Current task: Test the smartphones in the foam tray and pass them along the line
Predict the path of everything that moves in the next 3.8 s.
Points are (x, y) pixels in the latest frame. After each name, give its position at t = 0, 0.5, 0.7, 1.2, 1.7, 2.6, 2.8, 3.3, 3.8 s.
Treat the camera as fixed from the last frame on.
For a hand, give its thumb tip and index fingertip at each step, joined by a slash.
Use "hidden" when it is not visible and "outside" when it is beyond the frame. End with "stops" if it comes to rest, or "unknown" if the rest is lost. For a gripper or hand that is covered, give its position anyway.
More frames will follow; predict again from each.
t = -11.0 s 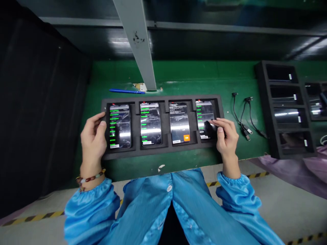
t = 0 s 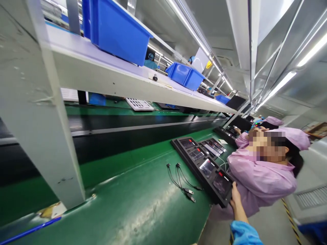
smartphone with white label: hidden hidden hidden hidden hidden (142, 223) (136, 239) (132, 238) (132, 238)
smartphone with white label: hidden hidden hidden hidden hidden (167, 204) (160, 217) (158, 209) (158, 211)

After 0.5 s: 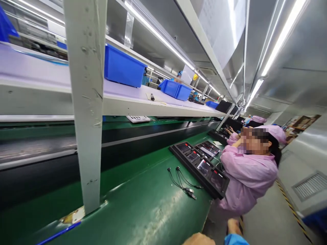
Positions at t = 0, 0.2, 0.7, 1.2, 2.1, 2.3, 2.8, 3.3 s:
smartphone with white label: hidden hidden hidden hidden (150, 227) (148, 236) (144, 236) (144, 236)
smartphone with white label: hidden hidden hidden hidden (171, 204) (167, 211) stops

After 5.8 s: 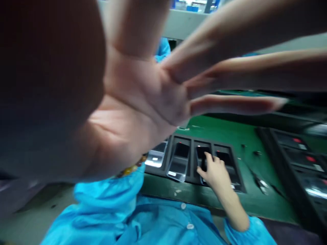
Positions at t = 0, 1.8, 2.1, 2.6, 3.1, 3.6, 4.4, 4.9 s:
right hand: (202, 166)/(207, 154) (200, 167)/(201, 159) (203, 139)/(204, 140) (226, 162)/(229, 159) (222, 169)/(231, 163) (209, 170)/(216, 160) (197, 167)/(203, 157) (246, 193)/(241, 179)

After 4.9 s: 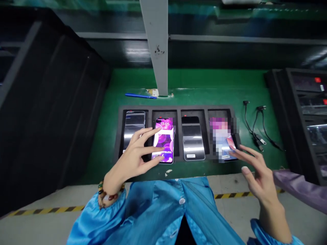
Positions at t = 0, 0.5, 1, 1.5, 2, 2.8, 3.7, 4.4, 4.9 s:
left hand: (161, 154)/(165, 149) (158, 143)/(160, 134) (156, 142)/(160, 135) (160, 137)/(164, 130) (183, 147)/(190, 139) (167, 141)/(175, 133) (154, 149)/(160, 140) (157, 134)/(158, 121) (166, 132)/(170, 120)
right hand: (240, 162)/(236, 147) (205, 142)/(198, 130) (212, 130)/(204, 119) (235, 137)/(227, 128) (239, 145)/(229, 137) (230, 136)/(222, 125) (242, 134)/(234, 120) unknown

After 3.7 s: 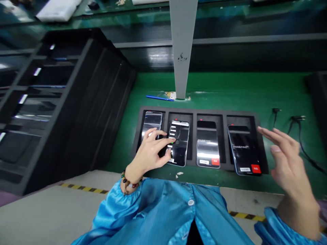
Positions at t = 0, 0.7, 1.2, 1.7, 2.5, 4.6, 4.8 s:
short black USB adapter cable: (289, 131) (289, 131) (295, 135) (292, 156) (288, 191) (271, 189) (271, 189)
short black USB adapter cable: (275, 122) (275, 122) (275, 122) (275, 122) (275, 122) (271, 210) (226, 192)
left hand: (168, 148)/(175, 140) (173, 134)/(174, 122) (182, 134)/(186, 122) (253, 130)/(244, 128) (262, 123)/(241, 129) (221, 133)/(207, 126) (221, 134)/(206, 127)

